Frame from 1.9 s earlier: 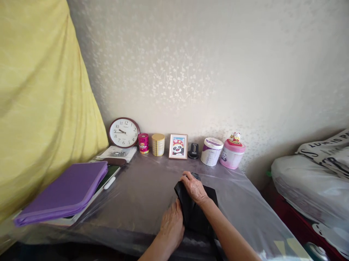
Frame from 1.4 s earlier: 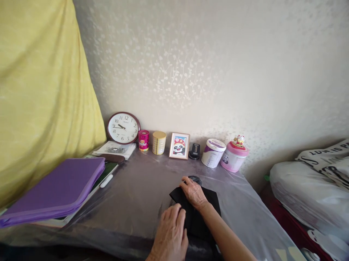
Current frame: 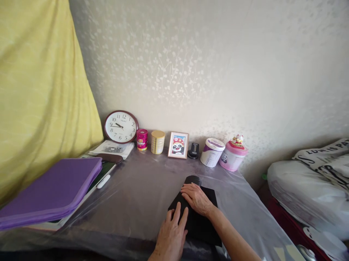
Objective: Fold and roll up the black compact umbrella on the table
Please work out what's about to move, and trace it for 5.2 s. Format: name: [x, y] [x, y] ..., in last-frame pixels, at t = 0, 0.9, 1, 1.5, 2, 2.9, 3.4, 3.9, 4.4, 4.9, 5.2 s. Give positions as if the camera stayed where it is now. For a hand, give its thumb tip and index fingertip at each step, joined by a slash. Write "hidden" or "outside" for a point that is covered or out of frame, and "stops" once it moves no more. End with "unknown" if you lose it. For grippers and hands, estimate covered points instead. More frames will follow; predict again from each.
left hand: [179, 230]/[187, 209] [181, 230]/[184, 208] [181, 233]/[184, 208] [174, 239]/[182, 208] [174, 238]/[181, 213] [187, 225]/[190, 223] [182, 228]/[184, 208] [180, 227]/[181, 206] [182, 226]/[182, 206] stops
right hand: [184, 192]/[180, 190] [211, 195]/[213, 200] [210, 196]/[212, 201] [205, 189]/[206, 195] [190, 183]/[191, 184] [185, 192]/[181, 191] [182, 200]/[176, 201] [188, 181]/[184, 182] [215, 187]/[212, 191] [206, 191]/[208, 199] [202, 191]/[204, 197]

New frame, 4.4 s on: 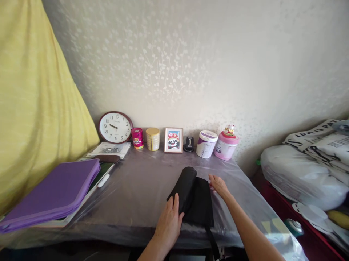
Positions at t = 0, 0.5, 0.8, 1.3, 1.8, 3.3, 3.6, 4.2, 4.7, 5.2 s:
right hand: [209, 176]/[207, 180] [200, 181]/[202, 187] [196, 181]/[198, 186] [188, 175]/[189, 177] [183, 176]/[185, 172] [178, 185]/[174, 187] [185, 172]/[181, 171] [202, 178]/[202, 183] [196, 181]/[197, 187] [192, 176]/[193, 179]

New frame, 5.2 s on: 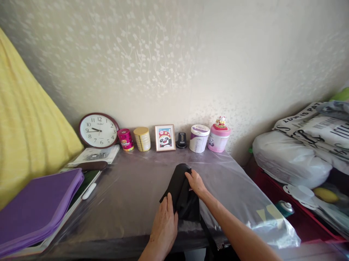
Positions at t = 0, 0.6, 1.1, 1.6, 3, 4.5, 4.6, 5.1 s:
black compact umbrella: [180, 193] [178, 193] [176, 193] [175, 191] [176, 192] [173, 191] stops
right hand: [186, 173]/[187, 176] [177, 173]/[176, 170] [170, 182]/[166, 178] [169, 188]/[163, 189] [194, 175]/[195, 178] [174, 171]/[176, 166] [173, 173]/[174, 167] [171, 192]/[166, 178]

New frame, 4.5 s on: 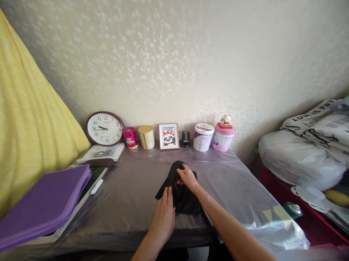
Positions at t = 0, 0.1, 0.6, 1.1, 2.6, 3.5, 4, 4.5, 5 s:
left hand: [170, 207]/[172, 189] [170, 207]/[171, 190] [173, 211]/[167, 193] [169, 207]/[165, 192] [170, 209]/[168, 192] [170, 208]/[167, 192] [171, 211]/[166, 192] [169, 210]/[167, 192] [170, 211]/[164, 185]
right hand: [178, 170]/[180, 165] [177, 171]/[178, 165] [175, 189]/[170, 176] [169, 200]/[164, 183] [198, 176]/[199, 180] [185, 176]/[187, 173] [181, 175]/[183, 168] [176, 174]/[179, 166] [172, 175]/[172, 168]

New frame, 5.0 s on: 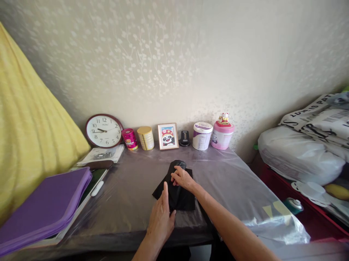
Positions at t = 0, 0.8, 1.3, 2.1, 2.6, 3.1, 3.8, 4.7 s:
left hand: [171, 210]/[164, 184] [169, 210]/[167, 191] [169, 210]/[167, 191] [170, 208]/[165, 191] [170, 208]/[165, 191] [169, 211]/[167, 192] [177, 219]/[170, 199] [179, 222]/[172, 198]
right hand: [172, 175]/[171, 168] [172, 181]/[166, 180] [193, 164]/[191, 164] [182, 177]/[184, 169] [186, 172]/[184, 170] [181, 169]/[182, 169] [169, 178]/[181, 168] [171, 182]/[180, 170]

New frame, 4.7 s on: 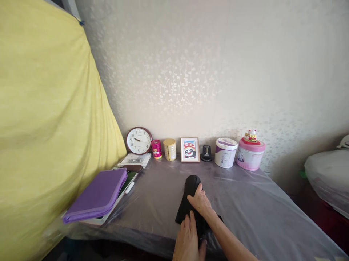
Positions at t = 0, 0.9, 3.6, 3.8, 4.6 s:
black compact umbrella: [191, 204] [191, 191] [198, 190] stops
left hand: [198, 242]/[191, 213] [209, 228]/[207, 229] [205, 226]/[199, 207] [202, 226]/[187, 204] [197, 226]/[185, 200]
right hand: [191, 196]/[200, 185] [191, 175]/[195, 172] [196, 175]/[195, 179] stops

